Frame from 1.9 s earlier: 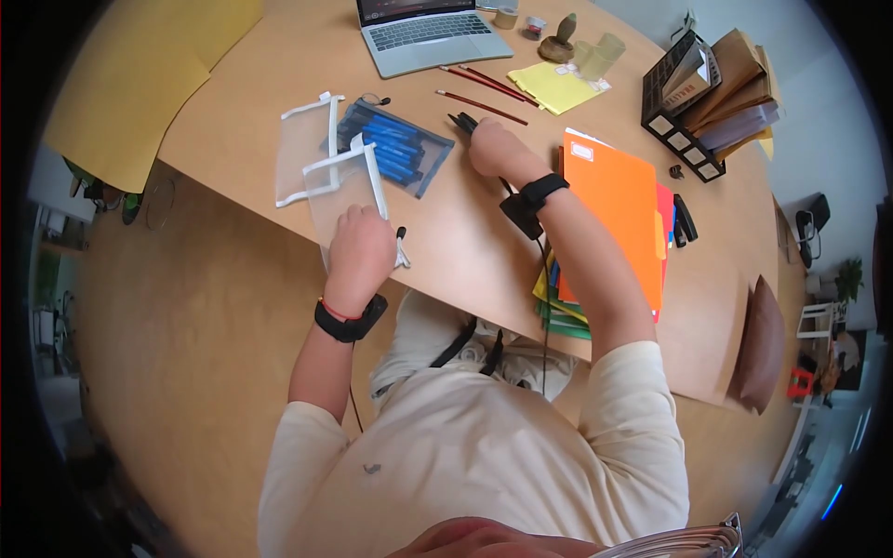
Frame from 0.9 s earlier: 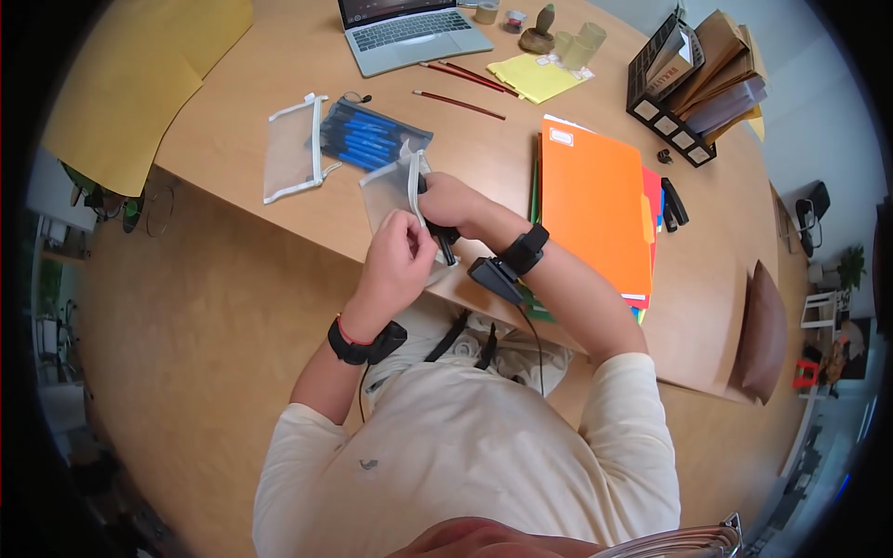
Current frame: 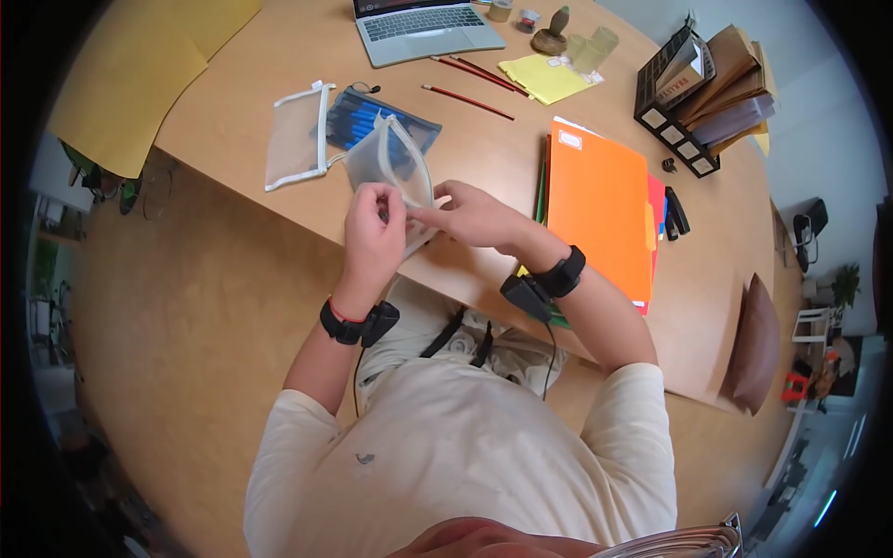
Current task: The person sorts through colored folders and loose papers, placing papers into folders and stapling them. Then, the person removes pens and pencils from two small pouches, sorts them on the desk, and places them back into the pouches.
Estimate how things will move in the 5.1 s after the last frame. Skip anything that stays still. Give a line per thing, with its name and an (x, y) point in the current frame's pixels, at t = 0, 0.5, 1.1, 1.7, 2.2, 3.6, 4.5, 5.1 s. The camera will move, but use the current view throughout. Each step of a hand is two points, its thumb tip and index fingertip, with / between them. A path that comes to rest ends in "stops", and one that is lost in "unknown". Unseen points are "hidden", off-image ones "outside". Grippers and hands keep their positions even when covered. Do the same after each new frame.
clear zip pouch with white trim: (389, 176) (381, 187) (386, 194) (398, 180) (383, 167) (384, 123) stops
clear zip pouch with white trim: (297, 137) (297, 137) (297, 137) (297, 137) (297, 137) (289, 154) (253, 175) (404, 192)
bunch of black pens: (374, 174) (370, 197) (374, 202) (392, 188) (373, 177) (379, 127) stops
bunch of red pencils: (476, 82) (476, 82) (476, 82) (476, 82) (476, 82) (463, 93) (437, 173) (482, 251)
left hand: (399, 194)/(399, 197) (427, 239)/(418, 235) (434, 247)/(421, 252) (441, 239)/(424, 249) (430, 207)/(416, 211) (303, 170)/(297, 180) (270, 218)/(267, 227) (396, 245)/(389, 243)
right hand: (421, 206)/(432, 200) (425, 213)/(432, 222) (426, 172)/(426, 171) (434, 149)/(457, 148) (424, 171)/(427, 179) (467, 96)/(470, 100) (428, 182)/(417, 187) (476, 239)/(457, 242)

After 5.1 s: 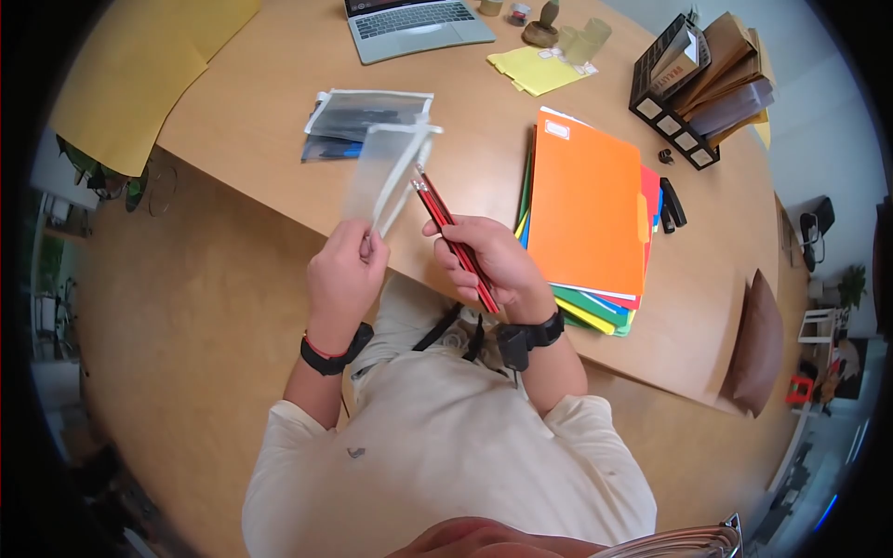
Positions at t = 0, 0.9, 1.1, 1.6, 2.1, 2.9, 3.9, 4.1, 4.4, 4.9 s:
clear zip pouch with white trim: (385, 184) (408, 221) (403, 224) (405, 203) (397, 198) (392, 200) (392, 185) (393, 194) (412, 248) (407, 219)
bunch of red pencils: (455, 240) (443, 236) (441, 245) (438, 229) (410, 219) (385, 207) (376, 189) (394, 206) (425, 234) (429, 233)
left hand: (373, 235)/(366, 233) (440, 268)/(433, 270) (438, 268)/(433, 273) (426, 248)/(425, 253) (431, 244)/(431, 248) (420, 241)/(421, 246) (416, 227)/(416, 207) (411, 227)/(418, 210) (413, 230)/(413, 223) (409, 218)/(413, 211)
right hand: (450, 228)/(431, 231) (429, 214)/(420, 206) (431, 206)/(414, 201) (456, 217)/(436, 202) (447, 217)/(435, 194) (431, 246)/(425, 230) (441, 238)/(432, 218) (448, 237)/(438, 217) (460, 235)/(445, 211) (459, 217)/(457, 207)

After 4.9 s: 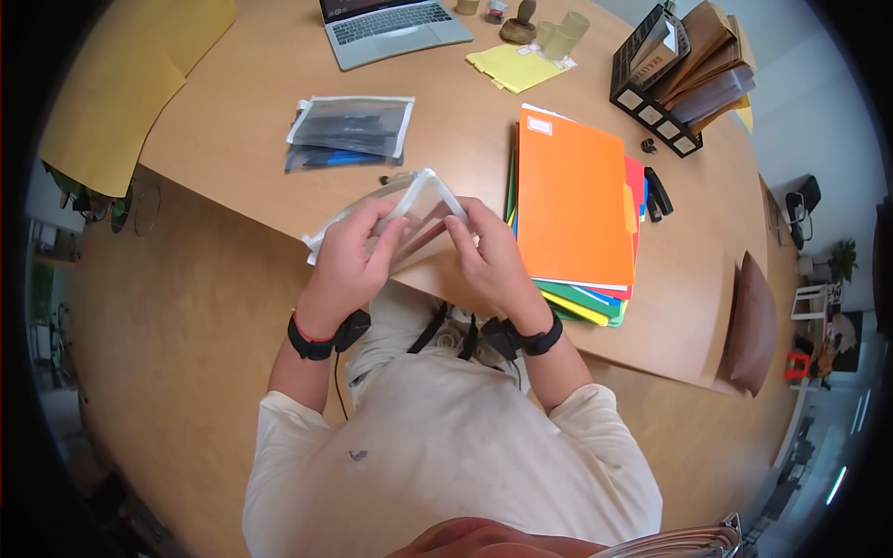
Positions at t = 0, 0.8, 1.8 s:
clear zip pouch with white trim: (398, 226) (410, 277) (446, 258)
bunch of red pencils: (420, 239) (425, 290) (468, 281)
left hand: (398, 225)/(401, 217) (407, 241)/(403, 237) (342, 222)/(345, 214)
right hand: (447, 220)/(445, 210) (432, 245)/(425, 244) (524, 200)/(515, 204)

